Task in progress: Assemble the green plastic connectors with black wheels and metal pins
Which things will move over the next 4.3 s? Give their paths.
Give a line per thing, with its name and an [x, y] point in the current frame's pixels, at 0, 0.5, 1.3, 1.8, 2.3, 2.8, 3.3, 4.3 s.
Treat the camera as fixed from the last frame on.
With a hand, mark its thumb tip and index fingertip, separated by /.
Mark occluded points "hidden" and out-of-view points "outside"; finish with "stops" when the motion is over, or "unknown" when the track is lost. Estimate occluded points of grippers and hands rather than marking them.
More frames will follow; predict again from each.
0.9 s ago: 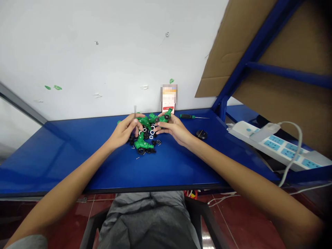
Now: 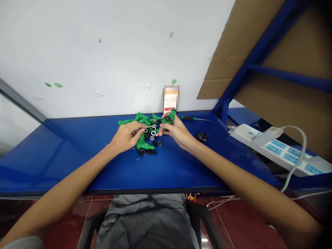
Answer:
left hand: [144, 129]/[147, 128] [144, 129]/[148, 129] [144, 130]/[144, 132] [140, 131]/[138, 126] [139, 122]/[138, 125] [139, 123]/[136, 128] [139, 126]/[136, 121] [143, 131]/[141, 125]

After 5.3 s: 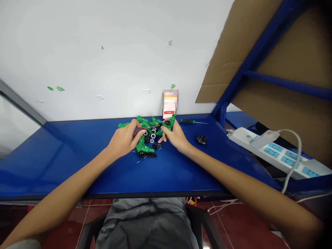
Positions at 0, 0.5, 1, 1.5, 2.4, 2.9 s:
green plastic connector: [169, 124] [169, 124] [169, 124] [168, 125] [161, 135] [163, 131]
left hand: [143, 131]/[139, 131] [144, 129]/[139, 130] [146, 134]/[142, 130] [145, 131]/[141, 138] [151, 137]/[147, 137] [148, 136]/[149, 137]
right hand: [158, 127]/[165, 123] [158, 128]/[165, 124] [158, 127]/[165, 123] [159, 129]/[162, 125] [153, 136]/[157, 133] [155, 134]/[159, 130]

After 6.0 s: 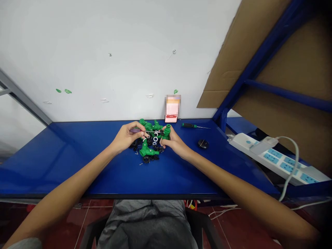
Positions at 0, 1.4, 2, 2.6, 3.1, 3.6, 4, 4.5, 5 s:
green plastic connector: hidden [168, 132] [168, 131] [167, 132] [166, 134] [162, 136] stops
small red-handled screwdriver: [144, 132] [145, 132] [145, 132] [146, 135] [147, 138] stops
left hand: [146, 133]/[143, 132] [146, 133]/[142, 132] [145, 130]/[140, 135] [148, 134]/[144, 136] [149, 137]/[147, 143] [149, 138]/[148, 144] [150, 139]/[146, 145] [151, 140]/[149, 145] [151, 140]/[149, 143]

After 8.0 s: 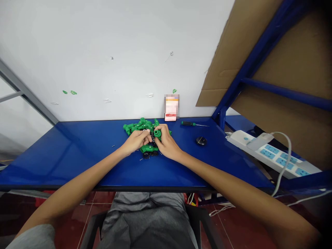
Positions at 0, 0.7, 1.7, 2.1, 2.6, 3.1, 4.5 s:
green plastic connector: [158, 134] [159, 133] [157, 134] [164, 128] [166, 127] [166, 125] [167, 128]
left hand: [151, 131]/[148, 140] [148, 133]/[147, 139] [153, 140]/[151, 135] [150, 138]/[150, 131] [139, 131]/[147, 132] [153, 136]/[152, 134] [148, 131]/[149, 137]
right hand: [157, 138]/[155, 132] [158, 136]/[157, 130] [156, 138]/[156, 131] [157, 133]/[161, 126] [160, 126]/[161, 126] [161, 123]/[160, 125] [164, 121]/[164, 126]

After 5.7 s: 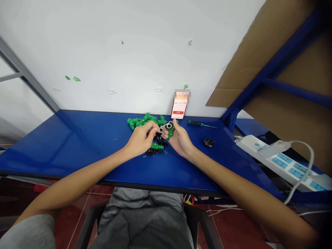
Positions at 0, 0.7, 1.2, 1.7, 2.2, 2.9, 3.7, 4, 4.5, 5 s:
small red-handled screwdriver: [157, 129] [156, 133] [149, 124] [150, 122] [151, 132] [149, 132] [146, 125] [149, 120] [155, 132] [157, 132]
white ring washer: [169, 125] [166, 129] [155, 121] hidden hidden hidden hidden hidden hidden hidden
black round cap: [169, 127] [166, 130] [169, 125] [168, 126] [158, 129] [158, 127] [147, 126] hidden hidden hidden
left hand: [158, 128]/[159, 134] [162, 130]/[159, 137] [154, 122]/[155, 125] [151, 123]/[154, 121] [161, 135]/[159, 128] [159, 133]/[153, 133] [152, 127]/[151, 121] [149, 124]/[151, 129] [156, 132]/[153, 138] [158, 133]/[157, 139]
right hand: [175, 117]/[169, 129] [171, 121]/[169, 128] [175, 117]/[172, 125] [174, 118]/[174, 122] [164, 128]/[166, 128] [163, 130]/[167, 125] [173, 125]/[171, 124] [172, 126]/[171, 126] [169, 124]/[170, 123] [171, 125]/[168, 124]

